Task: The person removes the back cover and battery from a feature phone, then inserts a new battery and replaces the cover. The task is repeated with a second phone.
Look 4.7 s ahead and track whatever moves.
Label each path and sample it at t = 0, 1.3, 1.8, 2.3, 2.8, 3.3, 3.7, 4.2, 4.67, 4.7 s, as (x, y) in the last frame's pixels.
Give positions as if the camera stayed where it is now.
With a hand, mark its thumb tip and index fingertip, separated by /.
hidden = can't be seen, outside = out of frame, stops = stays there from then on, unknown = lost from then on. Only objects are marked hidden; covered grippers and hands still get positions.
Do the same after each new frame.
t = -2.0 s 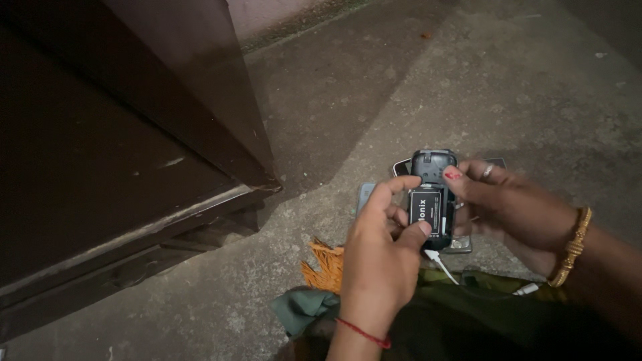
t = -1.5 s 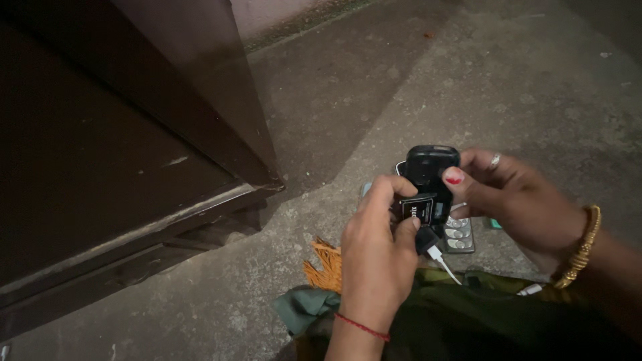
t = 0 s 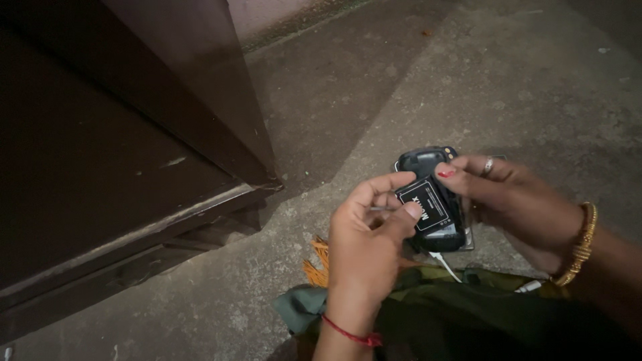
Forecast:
black Monix phone battery: (423, 205) (430, 208) (431, 209) (427, 210) (427, 209) (427, 209) (434, 214) (433, 221) (433, 210) (433, 210)
left hand: (419, 209)/(412, 179) (423, 205)/(421, 186) (427, 207)/(415, 186) (426, 205)/(410, 188) (418, 207)/(403, 185) (428, 220)/(406, 188) (432, 225)/(414, 191) (423, 206)/(413, 203) (434, 212)/(418, 190) (436, 211)/(419, 189)
right hand: (442, 168)/(432, 188) (447, 167)/(439, 186) (446, 168)/(435, 184) (447, 181)/(432, 189) (451, 213)/(437, 185) (448, 215)/(422, 183) (446, 208)/(431, 189) (442, 211)/(431, 193) (448, 197)/(439, 191) (450, 197)/(439, 191)

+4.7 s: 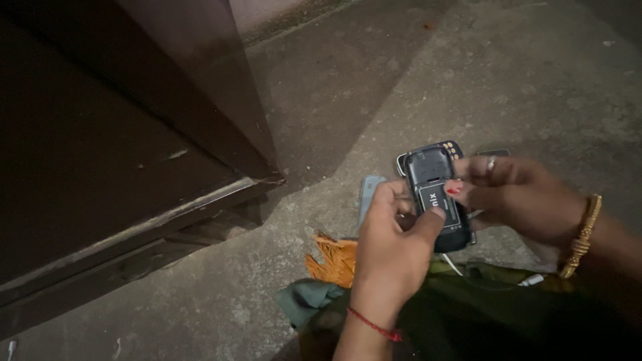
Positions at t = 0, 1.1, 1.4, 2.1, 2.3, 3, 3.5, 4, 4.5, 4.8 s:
black feature phone: (436, 199) (437, 196) (436, 195) (440, 188) (441, 187) stops
black Monix phone battery: (438, 208) (438, 208) (437, 207) (437, 201) (438, 200) (440, 195) stops
left hand: (442, 208)/(425, 186) (438, 201)/(423, 188) (427, 197)/(422, 193) (435, 203)/(422, 178) (435, 201)/(424, 175) (435, 200)/(422, 170) (439, 203)/(426, 172) stops
right hand: (455, 194)/(444, 188) (454, 204)/(436, 179) (452, 203)/(438, 183) (445, 190)/(449, 169) (450, 188)/(452, 166) (453, 187)/(451, 160) (454, 188)/(445, 164) (453, 189)/(451, 169) stops

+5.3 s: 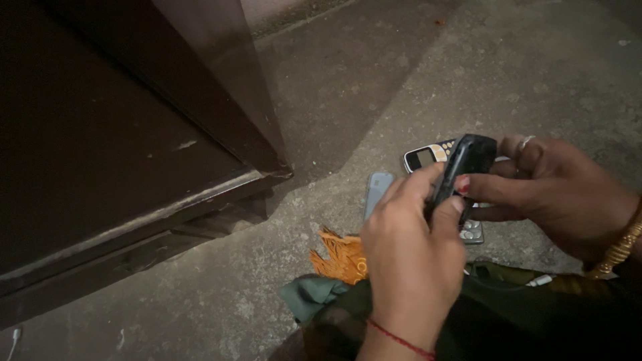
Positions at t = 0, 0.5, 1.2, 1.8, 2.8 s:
left hand: (456, 200)/(446, 175) (453, 206)/(442, 175) (455, 204)/(444, 174) (459, 210)/(453, 183) (458, 216)/(457, 195)
right hand: (467, 183)/(466, 170) (465, 185)/(466, 167) (469, 193)/(474, 177) (472, 188)/(481, 178) (466, 194)/(473, 184)

